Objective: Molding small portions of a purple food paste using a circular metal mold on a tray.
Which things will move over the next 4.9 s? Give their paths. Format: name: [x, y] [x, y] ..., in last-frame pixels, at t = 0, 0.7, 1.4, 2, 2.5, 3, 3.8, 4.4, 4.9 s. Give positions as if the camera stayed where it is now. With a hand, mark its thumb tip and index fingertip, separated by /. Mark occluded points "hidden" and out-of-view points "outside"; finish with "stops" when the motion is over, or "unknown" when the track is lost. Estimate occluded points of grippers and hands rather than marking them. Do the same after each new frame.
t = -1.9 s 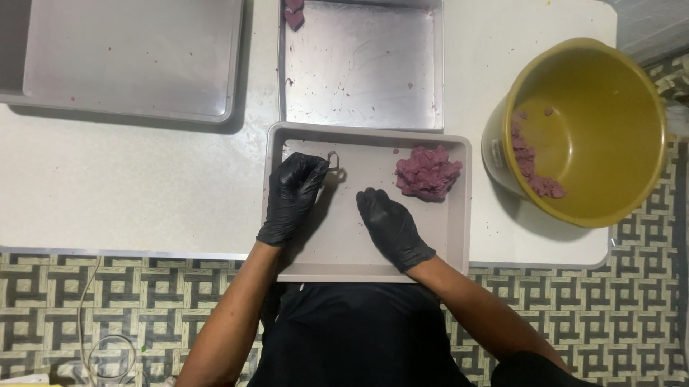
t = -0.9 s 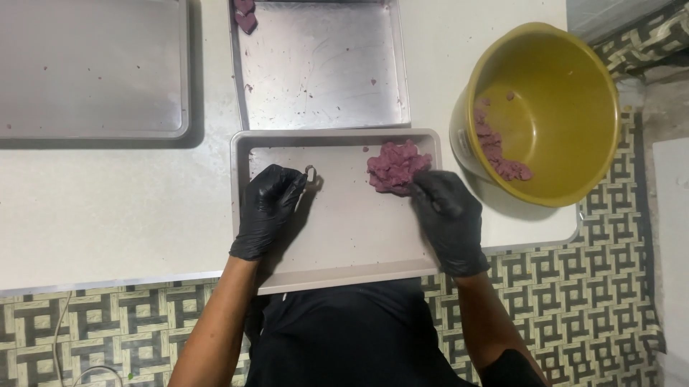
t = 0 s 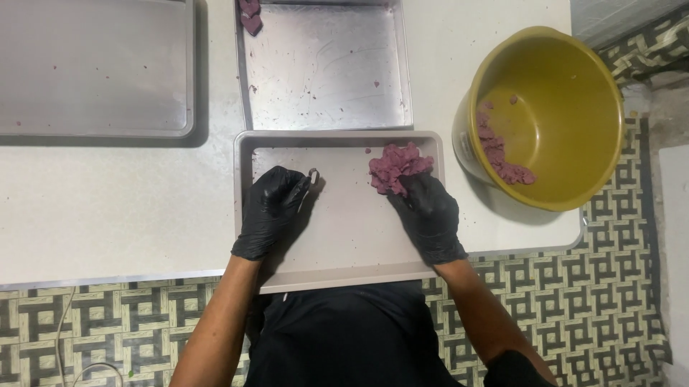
small heart-shaped metal mold: [312, 176] [318, 185] [324, 193] [328, 195] [321, 190] [320, 188] [317, 185] [308, 170] [319, 190]
small portion of purple paste: hidden hidden hidden [357, 189] hidden hidden [351, 196] [341, 197] [344, 196]
left hand: [311, 176]/[307, 198] [313, 186]/[312, 201] [321, 196]/[319, 196] [325, 199]/[328, 199] [313, 185]/[319, 183] [307, 181]/[316, 179] [306, 180]/[316, 190] [297, 174]/[303, 179] [309, 191]/[308, 202]
right hand: [389, 186]/[402, 180] [392, 190]/[388, 183] [362, 193]/[359, 195] [338, 187]/[340, 192] [337, 187]/[332, 193] [335, 191]/[335, 192] [338, 195]/[339, 197] [346, 202]/[339, 198] [344, 207]/[336, 191]

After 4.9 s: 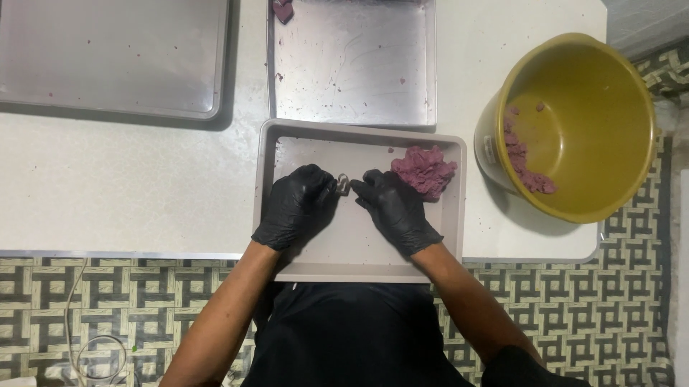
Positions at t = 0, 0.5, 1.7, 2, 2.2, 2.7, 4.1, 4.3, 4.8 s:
small portion of purple paste: [365, 191] [370, 191] [343, 189] [345, 187] [348, 189] [349, 192] [342, 189] [348, 190] [348, 190]
left hand: [332, 183]/[331, 194] [335, 192]/[329, 194] [352, 202]/[344, 187] stops
right hand: [363, 202]/[356, 186] [373, 185]/[368, 176] [348, 190]/[341, 187] [350, 189]/[349, 186] [351, 189]/[350, 183] [362, 196]/[359, 180] [355, 205]/[354, 193] [365, 200]/[357, 189] [355, 198]/[357, 191]

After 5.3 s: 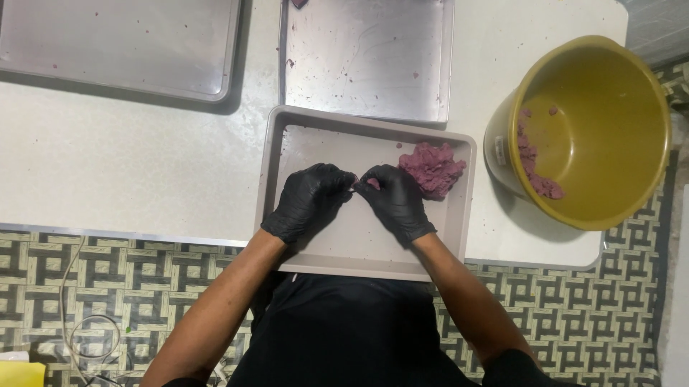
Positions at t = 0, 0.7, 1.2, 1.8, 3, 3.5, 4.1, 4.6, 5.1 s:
left hand: [346, 193]/[351, 191] [350, 197]/[354, 182] [350, 198]/[353, 182] [345, 196]/[349, 193] [346, 196]/[347, 196] [348, 202]/[350, 181] [348, 197]/[357, 180] [350, 199]/[357, 186] [352, 193]/[358, 176]

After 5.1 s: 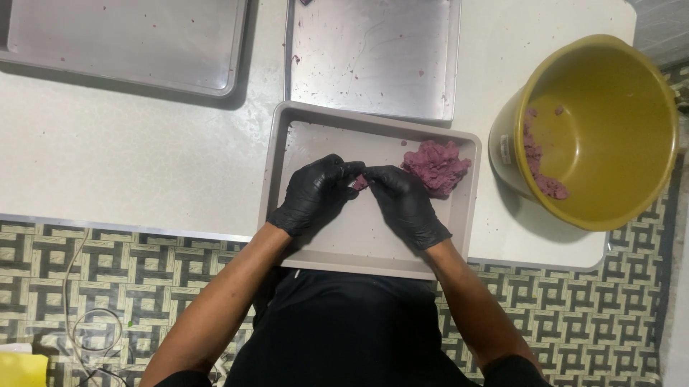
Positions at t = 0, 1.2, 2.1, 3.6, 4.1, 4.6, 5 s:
left hand: [356, 189]/[363, 171] [355, 188]/[360, 191] [355, 193]/[362, 174] [347, 189]/[358, 180] stops
right hand: [368, 181]/[358, 172] [365, 194]/[367, 166] [377, 186]/[375, 163] [371, 173]/[374, 164] [372, 175]/[368, 155] [372, 183]/[371, 165] [370, 182]/[367, 158]

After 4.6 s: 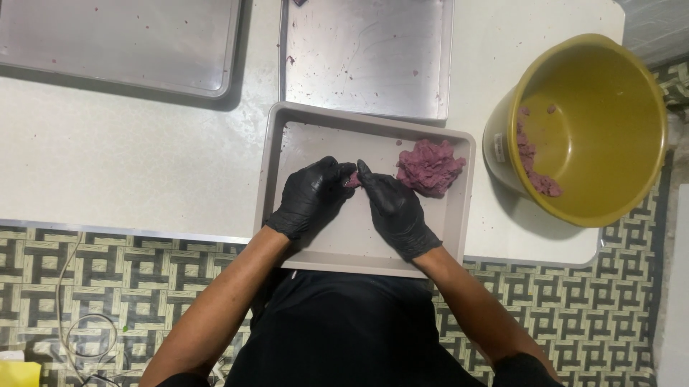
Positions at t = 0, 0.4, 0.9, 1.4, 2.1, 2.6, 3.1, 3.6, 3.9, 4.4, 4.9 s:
right hand: [368, 183]/[367, 165] [366, 182]/[362, 159] [376, 181]/[375, 157] [366, 188]/[367, 165] [371, 188]/[368, 176] [366, 190]/[370, 162] [366, 184]/[359, 171] [355, 178]/[347, 167] [363, 195]/[343, 177] [363, 196]/[355, 172] [350, 178]/[356, 168]

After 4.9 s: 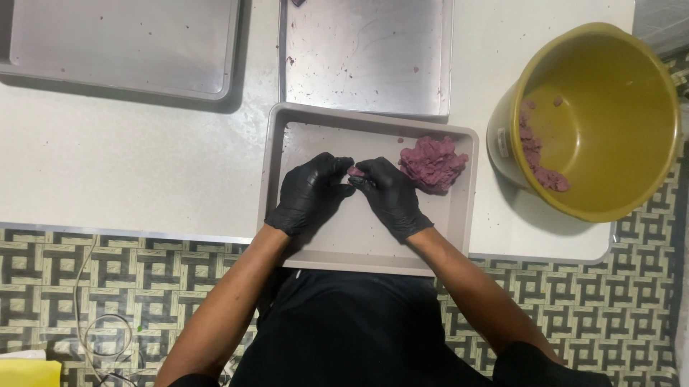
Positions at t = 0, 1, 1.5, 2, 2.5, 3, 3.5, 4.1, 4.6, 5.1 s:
small portion of purple paste: [355, 173] [351, 175] [347, 177] [347, 175] [346, 170] [346, 169] [345, 172] [346, 172] [346, 171] [341, 174]
left hand: [350, 188]/[353, 168] [346, 188]/[342, 174] [344, 186]/[342, 178] [344, 187]/[343, 176] [341, 186]/[344, 179] [344, 185]/[345, 179] [344, 187]/[343, 179] stops
right hand: [351, 178]/[357, 167] [351, 158]/[357, 170] [345, 167]/[352, 164] [346, 164]/[352, 168] [343, 172]/[350, 165] [345, 173]/[351, 166] [346, 167]/[345, 168] [351, 166]/[349, 166] [346, 158]/[352, 160] [343, 161]/[349, 162]

